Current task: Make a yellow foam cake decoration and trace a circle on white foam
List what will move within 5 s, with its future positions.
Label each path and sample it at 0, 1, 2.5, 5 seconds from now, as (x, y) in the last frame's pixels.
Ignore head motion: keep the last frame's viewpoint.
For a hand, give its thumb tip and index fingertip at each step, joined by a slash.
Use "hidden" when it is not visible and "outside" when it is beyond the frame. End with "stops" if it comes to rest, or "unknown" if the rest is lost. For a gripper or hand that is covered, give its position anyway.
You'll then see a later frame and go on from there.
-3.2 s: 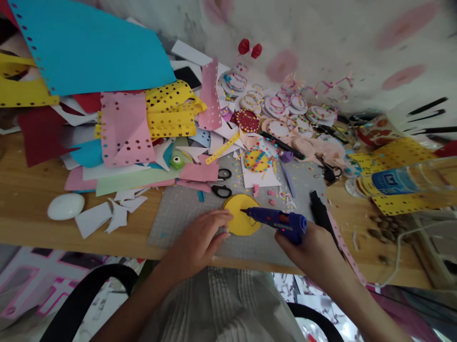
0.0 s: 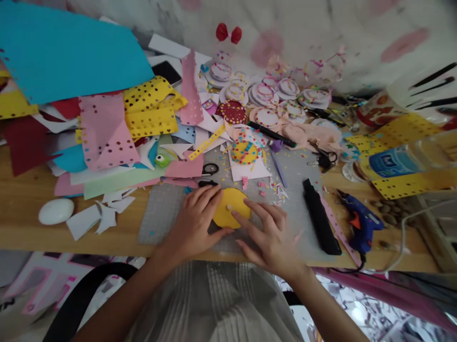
blue hot glue gun: (361, 217) (361, 217) (361, 217) (367, 204)
left hand: (232, 229)/(225, 193) (231, 228)/(224, 193) (231, 228)/(224, 193) (221, 243)/(229, 217)
right hand: (239, 237)/(233, 214) (237, 227)/(230, 207) (249, 229)/(237, 210) (333, 212)/(345, 217)

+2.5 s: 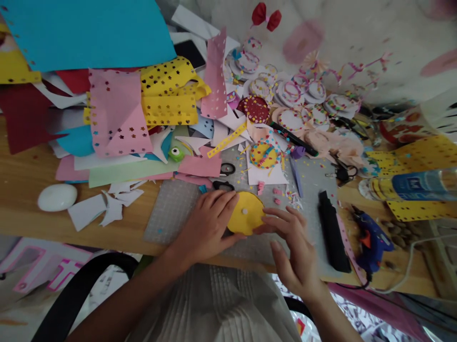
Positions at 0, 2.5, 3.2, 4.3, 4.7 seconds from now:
blue hot glue gun: (372, 237) (397, 228) (297, 212) stops
left hand: (246, 235)/(242, 197) (233, 248)/(244, 223) stops
right hand: (268, 240)/(259, 218) (358, 232)/(368, 238) (292, 223)/(302, 218) (295, 228)/(303, 220) (296, 227)/(302, 218)

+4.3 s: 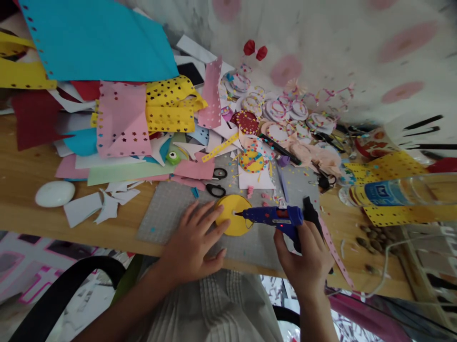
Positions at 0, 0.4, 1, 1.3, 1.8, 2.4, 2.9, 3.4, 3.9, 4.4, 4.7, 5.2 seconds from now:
blue hot glue gun: (281, 218) (281, 217) (288, 219) (289, 217) (312, 210) (361, 231) (367, 241) stops
plain yellow round foam cake base: (234, 216) (234, 216) (234, 216) (234, 216) (234, 216) (234, 216) (234, 216) (238, 211) (226, 217) (242, 225) (247, 227) (254, 227)
yellow foam cake top with colorful dots and arches: (253, 159) (253, 159) (253, 159) (253, 159) (253, 159) (253, 159) (258, 158) (281, 208) (293, 219) (273, 222) (266, 223) (265, 223)
small white bead: (233, 212) (233, 212) (233, 212) (233, 212) (233, 212) (233, 212) (233, 212) (240, 207) (231, 211) (251, 218) (255, 220) hidden
left hand: (223, 250)/(231, 224) (223, 249)/(231, 224) (222, 248)/(230, 224) (219, 247)/(230, 225) (214, 240)/(231, 221) (216, 238)/(231, 214) (216, 235)/(218, 210) (225, 222)/(224, 204) (208, 184)/(243, 187) (247, 203)/(250, 186) (253, 213)/(252, 188) (267, 217)/(262, 190)
right hand: (279, 228)/(286, 221) (280, 227)/(286, 218) (284, 227)/(288, 221) (281, 227)/(287, 221) (305, 222)/(310, 223) (341, 217)/(363, 215) (248, 166)/(265, 146) (295, 213)/(277, 201) (319, 225)/(285, 201) (287, 236)/(275, 201) (280, 245)/(275, 204) (268, 251)/(280, 204)

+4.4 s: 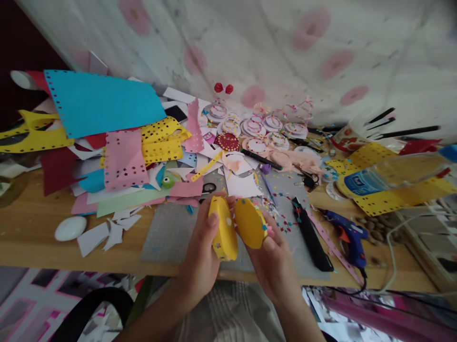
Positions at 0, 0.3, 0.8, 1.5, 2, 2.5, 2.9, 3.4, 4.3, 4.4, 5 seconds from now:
plain yellow round foam cake base: (222, 229) (225, 230) (229, 228) (224, 230) (213, 224) (208, 213) (201, 206) (192, 195) (205, 207) (206, 208) (213, 211)
yellow foam cake top with colorful dots and arches: (250, 223) (243, 225) (241, 224) (235, 225) (220, 215) (212, 203) (204, 196) (193, 184) (209, 198) (206, 197) (214, 201)
left hand: (215, 209)/(225, 196) (218, 215)/(225, 197) (225, 216)/(232, 197) (223, 215)/(233, 199) (202, 198)/(218, 192) (198, 192)/(220, 182) (193, 186)/(212, 177) (177, 174)/(202, 165) (190, 183)/(214, 172) (189, 183)/(213, 173) (199, 187)/(223, 178)
right hand: (258, 232)/(251, 205) (251, 240)/(250, 208) (243, 247)/(251, 207) (235, 248)/(246, 209) (242, 234)/(250, 191) (245, 217)/(248, 199) (268, 219)/(262, 220) unknown

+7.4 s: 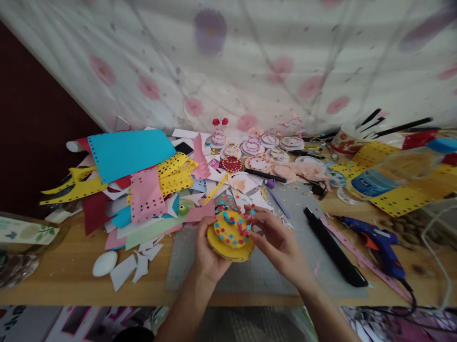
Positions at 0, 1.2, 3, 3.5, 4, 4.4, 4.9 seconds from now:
plain yellow round foam cake base: (230, 242) (226, 230) (233, 232) (227, 227) (222, 225) (227, 215) (226, 203)
yellow foam cake top with colorful dots and arches: (233, 228) (227, 216) (232, 219) (227, 216) (222, 214) (228, 206) (227, 194)
left hand: (218, 215)/(227, 211) (212, 213)/(222, 204) (223, 217)/(221, 210) (213, 214)/(219, 209) (204, 206)/(224, 195) (211, 195)/(234, 184) (215, 189)/(228, 181)
right hand: (250, 232)/(245, 221) (327, 237)/(319, 248) (257, 233)/(255, 238) (397, 256)/(389, 267) (344, 260)/(349, 254) (265, 229)/(263, 229) (258, 190)/(249, 188)

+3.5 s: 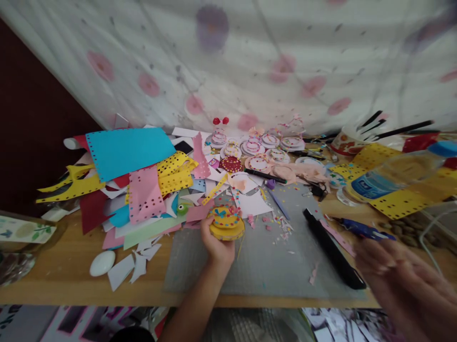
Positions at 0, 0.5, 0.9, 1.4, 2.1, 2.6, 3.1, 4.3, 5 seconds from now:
plain yellow round foam cake base: (226, 228) (222, 226) (227, 216) (225, 203) (223, 206) (230, 217) stops
yellow foam cake top with colorful dots and arches: (226, 217) (221, 215) (228, 207) (227, 195) (224, 199) (231, 208) stops
left hand: (213, 215)/(219, 209) (203, 206)/(224, 196) (211, 195)/(234, 185) (215, 190)/(228, 181) (212, 190)/(225, 181) (214, 192)/(229, 185) (212, 193)/(224, 187) (212, 193)/(223, 187) (216, 194)/(222, 190)
right hand: (399, 261)/(390, 272) (344, 263)/(349, 257) (265, 230)/(263, 231) (258, 191)/(249, 188) (233, 216)/(242, 187) (254, 199)/(250, 191) (265, 194)/(257, 195) (236, 216)/(232, 193) (236, 218)/(231, 195)

